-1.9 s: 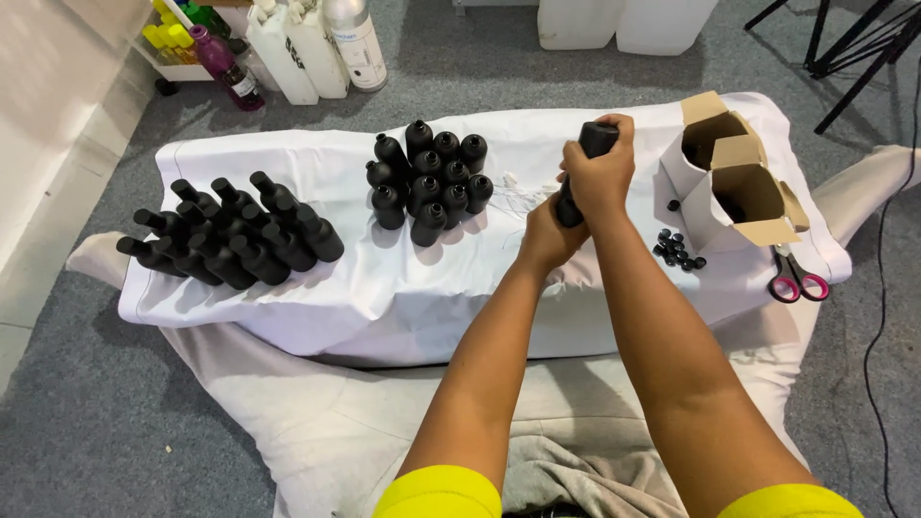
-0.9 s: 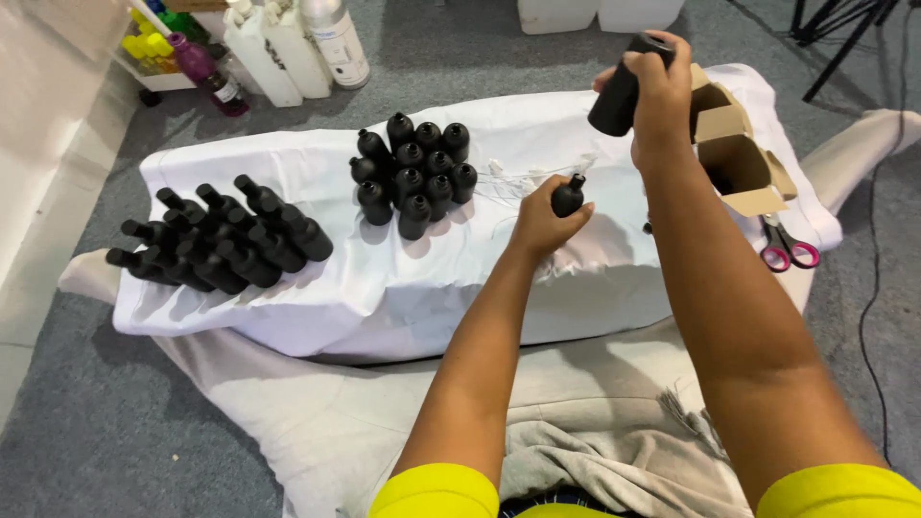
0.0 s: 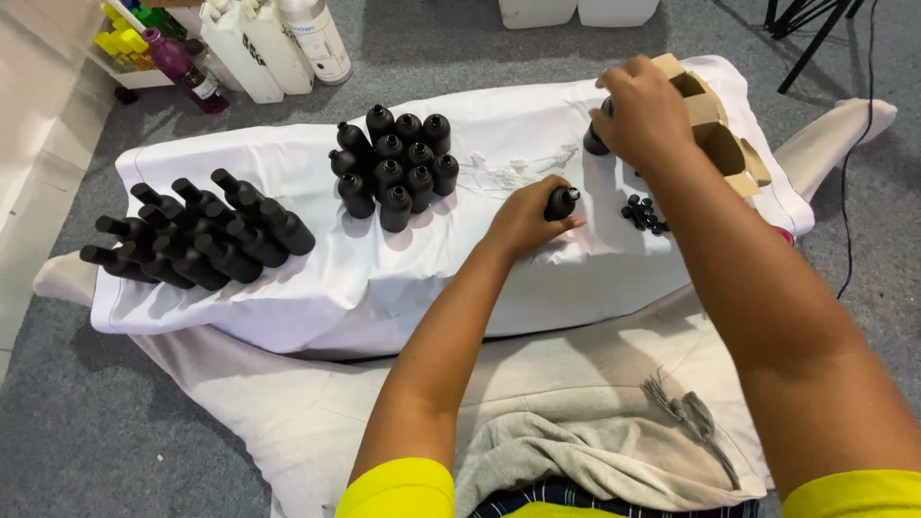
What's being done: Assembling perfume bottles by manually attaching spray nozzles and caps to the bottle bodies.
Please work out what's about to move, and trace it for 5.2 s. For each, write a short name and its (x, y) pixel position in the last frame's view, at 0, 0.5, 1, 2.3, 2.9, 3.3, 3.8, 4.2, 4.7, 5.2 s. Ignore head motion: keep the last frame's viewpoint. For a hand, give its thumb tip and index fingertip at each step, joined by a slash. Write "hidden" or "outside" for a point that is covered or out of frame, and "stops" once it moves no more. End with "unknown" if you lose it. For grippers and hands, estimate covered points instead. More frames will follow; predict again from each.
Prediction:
matte black perfume bottle: (560, 204) (539, 200) stops
left hand: (577, 227)/(567, 192) (557, 217)/(535, 185) (557, 216)/(537, 179) (556, 220)/(541, 183) (553, 220)/(541, 184) (553, 220)/(539, 185) (550, 221)/(538, 185) (555, 219)/(526, 151) (555, 220)/(549, 163) (554, 219)/(547, 167)
right hand: (600, 116)/(603, 86) (623, 139)/(626, 142) (617, 202)/(609, 203) (545, 184)/(548, 178) (547, 188)/(547, 182) (545, 188)/(545, 181) (540, 183)/(544, 181) (545, 177)/(545, 172) (544, 181)/(535, 184) (546, 178)/(537, 182)

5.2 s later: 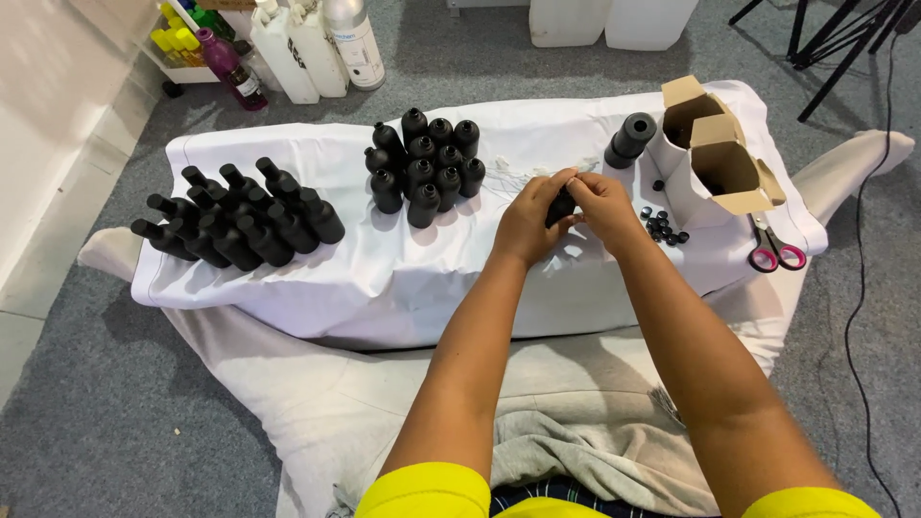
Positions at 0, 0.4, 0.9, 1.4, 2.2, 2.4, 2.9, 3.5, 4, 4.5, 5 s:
left hand: (575, 222)/(572, 171) (574, 222)/(570, 170) (576, 223)/(570, 175) (574, 222)/(569, 174) (571, 221)/(568, 174) (572, 221)/(567, 174) (570, 221)/(569, 167) (573, 218)/(561, 175) (570, 202)/(543, 158) (579, 213)/(562, 173) (571, 213)/(558, 183)
right hand: (570, 182)/(560, 186) (568, 182)/(559, 187) (566, 184)/(559, 189) (566, 184)/(559, 191) (565, 184)/(560, 193) (564, 184)/(558, 194) (568, 180)/(559, 189) (569, 178)/(559, 184) (628, 160)/(618, 159) (660, 136)/(651, 138) (698, 192)/(704, 183)

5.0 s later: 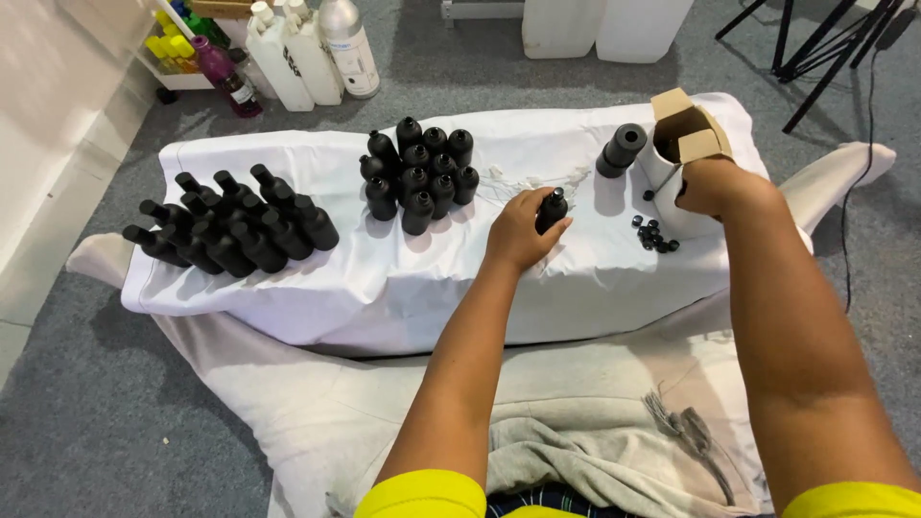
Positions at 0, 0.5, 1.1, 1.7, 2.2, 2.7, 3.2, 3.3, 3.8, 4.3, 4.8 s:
open white cardboard box: (695, 189) (691, 188) (682, 187) (705, 183) (709, 196) (699, 194) (715, 191) (725, 185) (727, 175) (718, 162) (733, 146)
right hand: (690, 200)/(696, 191) (708, 191)/(705, 192) (698, 203)/(697, 197) (714, 191)/(705, 182) (728, 156)/(721, 146) (699, 212)/(709, 195) (714, 225)/(711, 210) (720, 215)/(720, 212) (708, 220)/(712, 238) (725, 208)/(725, 227) (733, 195)/(736, 207)

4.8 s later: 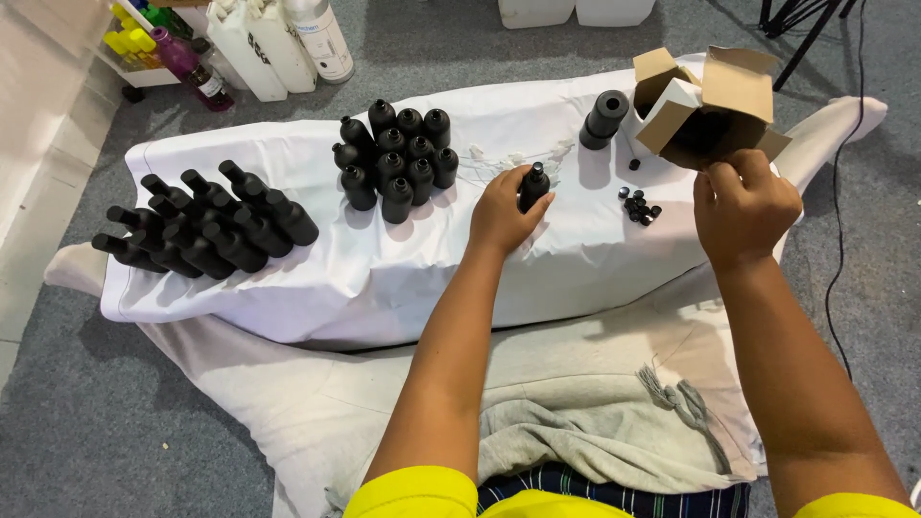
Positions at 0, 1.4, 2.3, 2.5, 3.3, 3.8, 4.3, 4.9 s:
open white cardboard box: (712, 114) (703, 165) stops
black bottle cap: hidden hidden (583, 146) (570, 155) (549, 166) (550, 170) (550, 178) (548, 178)
left hand: (548, 197)/(529, 169) (547, 198)/(529, 170) (551, 206)/(535, 173) (548, 211)/(535, 176) (545, 198)/(532, 178) (551, 203)/(529, 187) stops
right hand: (714, 164)/(717, 177) (701, 181)/(715, 175) (590, 138)/(595, 119) (575, 144)/(577, 133) (562, 167)/(555, 151) (563, 175)/(559, 159) (563, 178)/(560, 163) (557, 178)/(552, 163)

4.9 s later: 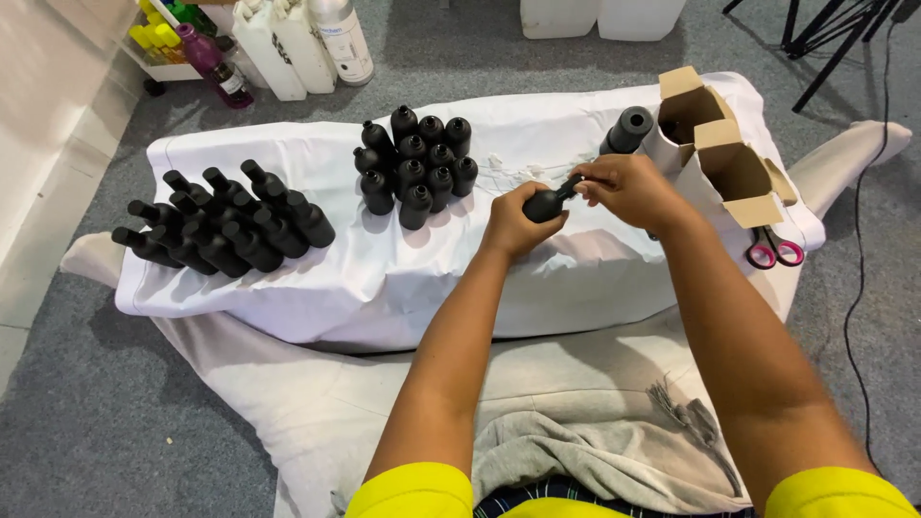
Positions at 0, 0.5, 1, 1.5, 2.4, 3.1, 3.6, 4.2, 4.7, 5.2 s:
matte black perfume bottle: (543, 206) (544, 209) (540, 204) (539, 204) (540, 204) (540, 183) (544, 182) (536, 176) (539, 173) (546, 172)
left hand: (564, 217)/(550, 199) (565, 220)/(552, 200) (560, 218)/(549, 197) (561, 220)/(548, 199) (558, 217)/(546, 195) (525, 165)/(535, 176) (539, 157)/(544, 170) (528, 160)/(532, 172) (524, 137)/(538, 162) (539, 140)/(536, 168)
right hand: (580, 187)/(575, 172) (581, 194)/(579, 177) (553, 169)/(563, 193) (556, 165)/(566, 187) (555, 176)/(553, 184) (576, 138)/(574, 187) (558, 168)/(594, 185) (557, 151)/(584, 181) (578, 135)/(589, 184) (569, 146)/(567, 176)

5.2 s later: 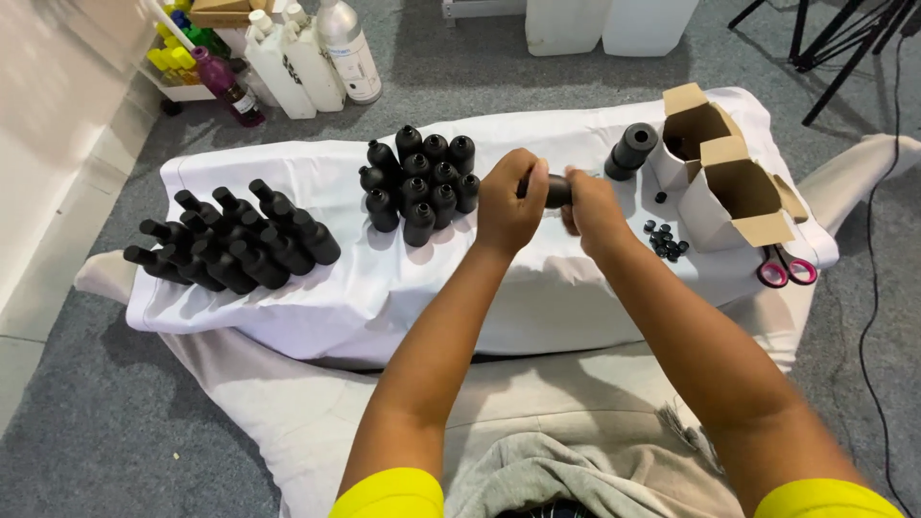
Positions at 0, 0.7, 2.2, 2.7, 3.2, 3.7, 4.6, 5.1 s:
matte black perfume bottle: (547, 190) (542, 183) (556, 223) (558, 215) (547, 206) (544, 222) (544, 216) (545, 208)
left hand: (539, 159)/(536, 187) (535, 152)/(542, 172) (571, 223)/(569, 232) (578, 228)/(566, 231) (557, 228)/(545, 213) (561, 236)/(553, 238) (560, 233)/(553, 229) (561, 234)/(550, 214)
right hand: (570, 163)/(569, 193) (578, 144)/(586, 193) (632, 112)/(582, 149) (654, 92)/(594, 138) (635, 113)/(592, 135) (636, 109)/(573, 149) (633, 116)/(577, 144) (567, 157)/(579, 198)

